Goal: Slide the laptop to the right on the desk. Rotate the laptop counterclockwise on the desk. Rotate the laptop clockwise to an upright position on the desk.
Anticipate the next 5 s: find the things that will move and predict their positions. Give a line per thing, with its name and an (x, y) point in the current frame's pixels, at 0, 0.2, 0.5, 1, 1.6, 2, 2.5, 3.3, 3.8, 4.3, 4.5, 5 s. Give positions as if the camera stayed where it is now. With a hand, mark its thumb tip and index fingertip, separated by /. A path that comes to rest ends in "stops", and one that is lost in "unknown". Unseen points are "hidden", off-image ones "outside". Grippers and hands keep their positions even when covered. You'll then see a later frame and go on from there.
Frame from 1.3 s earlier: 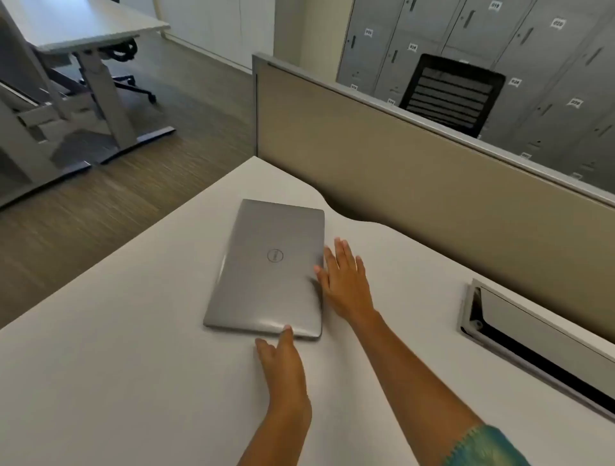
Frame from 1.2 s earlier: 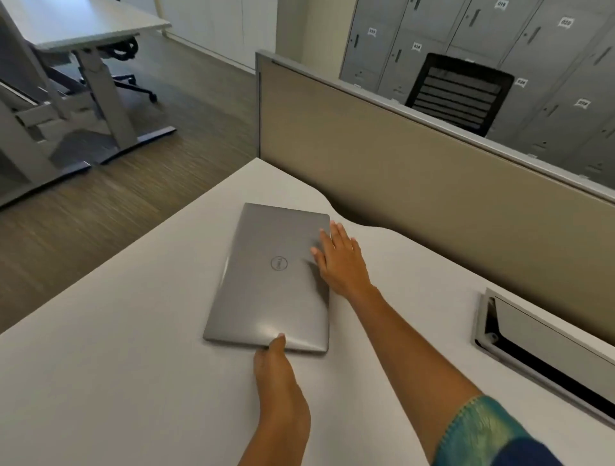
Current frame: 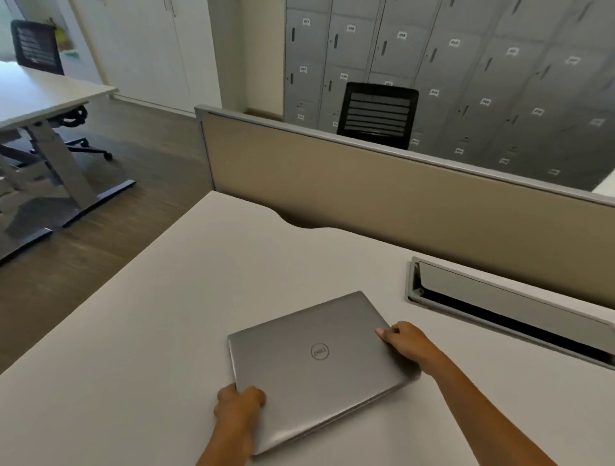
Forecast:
silver Dell laptop: (320, 354) (362, 390) (458, 462) outside outside outside outside outside outside outside outside outside
left hand: (265, 402)/(260, 396) (297, 433)/(292, 419) outside outside outside outside/(401, 421) (482, 444)/(465, 405) (479, 458)/(461, 415) outside/(429, 449) outside/(427, 455) (457, 457)/(423, 417) (522, 413)/(504, 380)
right hand: (377, 328)/(389, 343) (433, 380)/(444, 396) outside outside outside outside outside outside outside outside outside outside

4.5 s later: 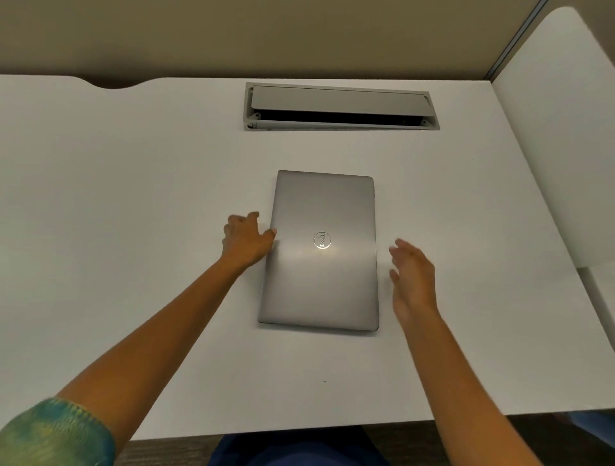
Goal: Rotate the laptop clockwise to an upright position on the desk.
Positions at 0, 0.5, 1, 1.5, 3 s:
silver Dell laptop: (322, 241) (322, 241) (319, 244) (328, 258) (326, 256)
left hand: (275, 227)/(255, 213) (328, 180)/(321, 163) (326, 190)/(312, 176) (262, 233)/(252, 230) (250, 263)/(241, 258)
right hand: (391, 251)/(393, 241) (326, 327)/(322, 323) (334, 327)/(330, 324) (404, 275)/(411, 273) (395, 244)/(397, 247)

